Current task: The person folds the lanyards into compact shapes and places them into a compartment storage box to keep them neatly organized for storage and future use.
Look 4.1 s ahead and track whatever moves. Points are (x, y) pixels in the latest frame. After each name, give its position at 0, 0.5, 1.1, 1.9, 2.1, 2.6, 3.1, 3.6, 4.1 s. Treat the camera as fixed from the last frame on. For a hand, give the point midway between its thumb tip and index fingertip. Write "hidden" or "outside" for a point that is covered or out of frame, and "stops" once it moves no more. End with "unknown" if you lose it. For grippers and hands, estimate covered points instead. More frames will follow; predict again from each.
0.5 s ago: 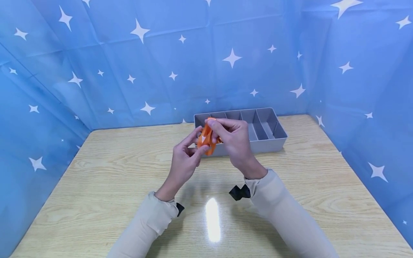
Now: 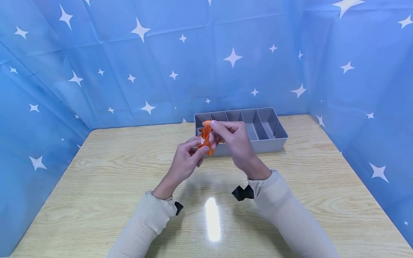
left hand: (215, 147) (215, 148) (213, 144) (213, 141) (213, 142) (212, 141) (210, 137) (210, 137) (214, 139)
right hand: (214, 129) (216, 130) (215, 132) (212, 148) (212, 149) (212, 146) (212, 139) stops

